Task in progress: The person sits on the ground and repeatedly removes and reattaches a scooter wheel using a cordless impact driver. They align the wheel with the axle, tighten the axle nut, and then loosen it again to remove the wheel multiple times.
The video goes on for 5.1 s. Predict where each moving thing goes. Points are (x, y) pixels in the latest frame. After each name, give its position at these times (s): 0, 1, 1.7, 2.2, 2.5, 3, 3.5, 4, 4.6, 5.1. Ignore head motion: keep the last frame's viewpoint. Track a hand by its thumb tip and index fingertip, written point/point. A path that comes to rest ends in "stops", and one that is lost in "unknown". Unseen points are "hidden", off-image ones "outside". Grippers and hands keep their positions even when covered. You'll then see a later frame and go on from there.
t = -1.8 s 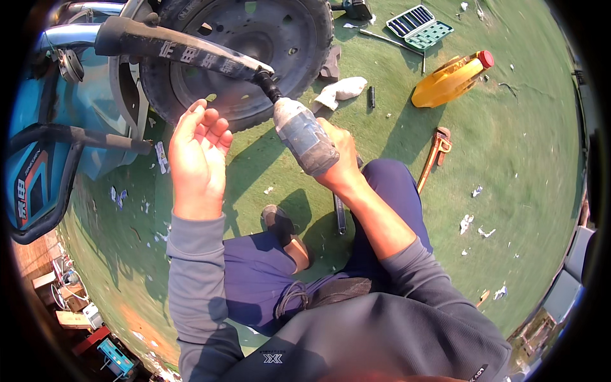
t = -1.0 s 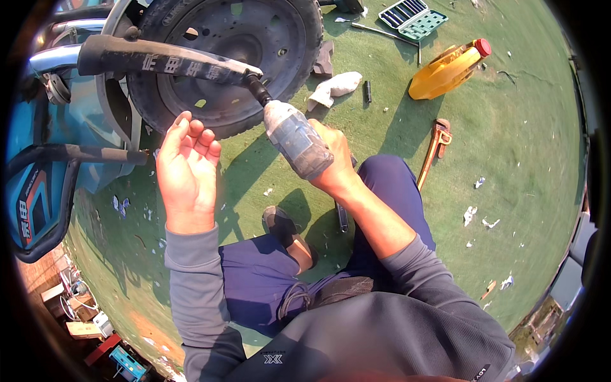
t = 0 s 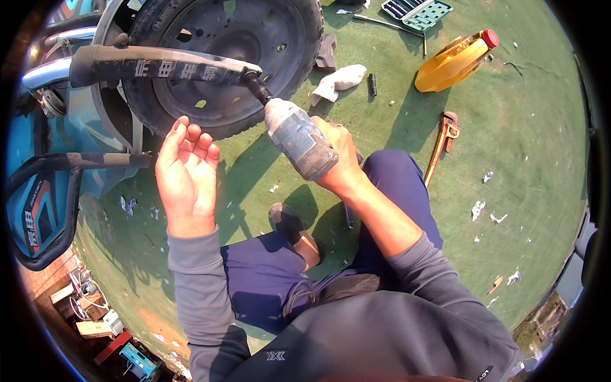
cordless impact driver: (299, 138) (300, 133) (303, 124) (301, 125) (298, 128) (297, 130) (295, 130) stops
left hand: (178, 128)/(185, 120) (168, 140)/(173, 131) (160, 158)/(166, 147) (159, 158)/(165, 147) (158, 154)/(163, 146) (158, 155)/(162, 145) stops
right hand: (294, 147)/(307, 138) (295, 144)/(306, 133) (290, 144)/(298, 124) (293, 142)/(296, 128) (289, 149)/(290, 134) (284, 148)/(289, 132) (283, 148)/(289, 134) (284, 150)/(288, 136) (284, 152)/(288, 136) (285, 154)/(293, 138)

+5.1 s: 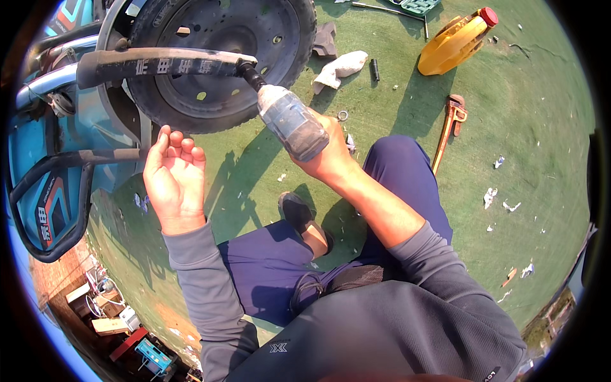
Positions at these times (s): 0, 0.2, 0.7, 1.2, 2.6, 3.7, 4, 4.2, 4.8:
cordless impact driver: (291, 120) (292, 121) (293, 124) (292, 129) (364, 124) (359, 118) stops
right hand: (284, 139)/(291, 123) (284, 140)/(290, 123) (287, 139)/(295, 122) (299, 132)/(299, 113) (370, 118)/(374, 120) (343, 93)/(352, 84) (331, 92)/(348, 79) (339, 106)/(354, 92) (310, 26)/(330, 15)

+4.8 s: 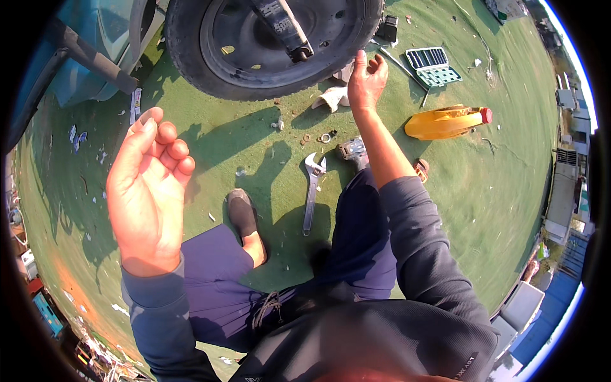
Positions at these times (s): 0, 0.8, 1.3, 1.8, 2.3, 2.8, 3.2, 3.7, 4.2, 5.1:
scooter front wheel with fork and fender: (275, 34) (295, 40) stops
left hand: (142, 125)/(157, 113) (231, 34)/(211, 33) (240, 23)/(224, 20) (236, 27)/(225, 20) (231, 31)/(224, 23) (226, 33)/(221, 28) (227, 30)/(221, 26) (223, 29)/(219, 27) (215, 36)/(213, 31) (198, 42)/(196, 38)
right hand: (357, 50)/(372, 51) (349, 69)/(388, 64) (353, 55)/(391, 52) (351, 61)/(390, 57) (350, 64)/(391, 58) (348, 69)/(390, 63) (344, 70)/(394, 67) (344, 73)/(393, 69) (332, 80)/(397, 72) (324, 88)/(394, 77)

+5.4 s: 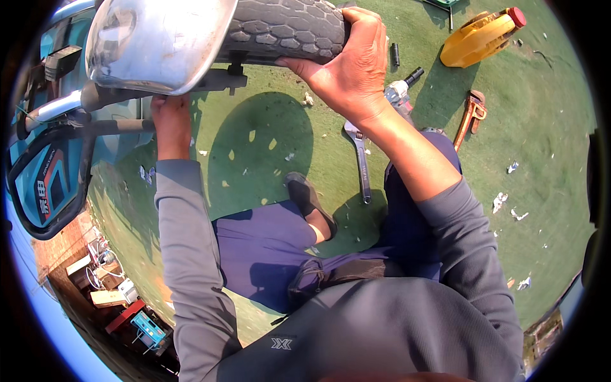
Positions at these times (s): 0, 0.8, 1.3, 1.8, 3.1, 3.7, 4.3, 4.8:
scooter front wheel with fork and fender: (239, 34) (223, 72) (225, 72) (228, 67) (220, 66) (223, 63) (219, 67) (232, 29)
left hand: (181, 76)/(180, 72) (179, 87)/(167, 72) (183, 87)/(171, 73) (179, 84)/(168, 71) (173, 77)/(162, 66) (172, 77)/(162, 67) (172, 77)/(163, 66) (177, 75)/(171, 69)
right hand: (288, 62)/(345, 12) (292, 114)/(300, 58) (285, 116)/(300, 60) (296, 100)/(308, 51) (298, 107)/(310, 54) (300, 98)/(311, 45) (295, 105)/(310, 52) (316, 66)/(347, 12)

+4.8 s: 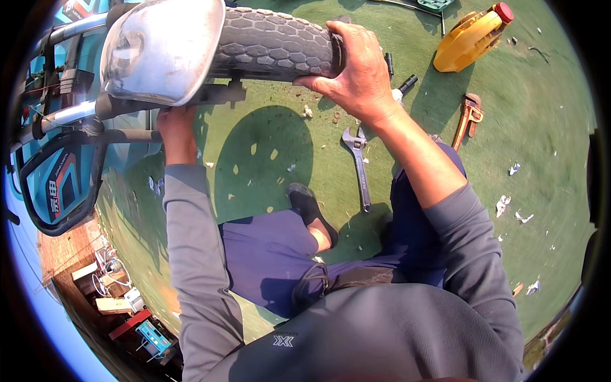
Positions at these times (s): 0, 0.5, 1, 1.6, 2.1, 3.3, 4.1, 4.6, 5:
scooter front wheel with fork and fender: (234, 46) (237, 44) (240, 47) (243, 44) (242, 59) (236, 43) stops
left hand: (183, 89)/(178, 83) (189, 74)/(186, 76) (187, 76)/(186, 75) (194, 58)/(191, 61) (203, 47)/(207, 54) (342, 258)/(337, 216) (348, 263)/(342, 227) (345, 261)/(339, 229) (344, 257)/(339, 226)
right hand: (307, 79)/(332, 27) (312, 57)/(345, 19) (318, 49)/(349, 18) (370, 32)/(380, 25) (374, 39)/(384, 36) (310, 162)/(317, 151) (313, 151)/(322, 140) stops

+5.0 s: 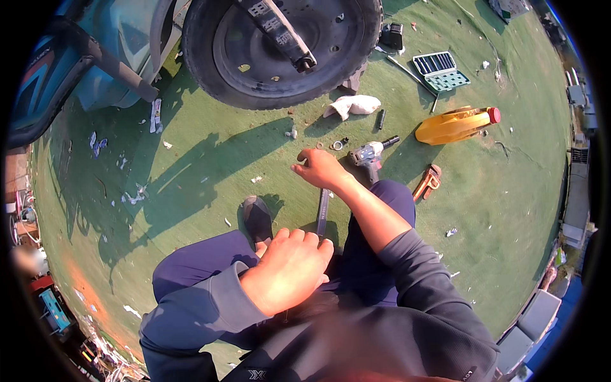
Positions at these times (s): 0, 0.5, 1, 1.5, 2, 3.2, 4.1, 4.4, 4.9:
scooter front wheel with fork and fender: (283, 42) (283, 42) (283, 42) (283, 42) (283, 42) (283, 42) (284, 29) (288, 29) (290, 40)
left hand: (321, 278)/(322, 249) (317, 271)/(318, 241) (318, 269)/(321, 240) (319, 270)/(322, 240) (320, 273)/(325, 242) (317, 268)/(318, 242) (304, 277)/(296, 244) (305, 271)/(296, 240) (321, 237)/(305, 204)
right hand: (294, 168)/(303, 162) (292, 167)/(300, 160) (290, 165)/(297, 158) (287, 167)/(294, 160) (290, 166)/(297, 159) (332, 103)/(341, 97) outside/(385, 4) (376, 24)/(398, 22) (373, 75)/(397, 52)

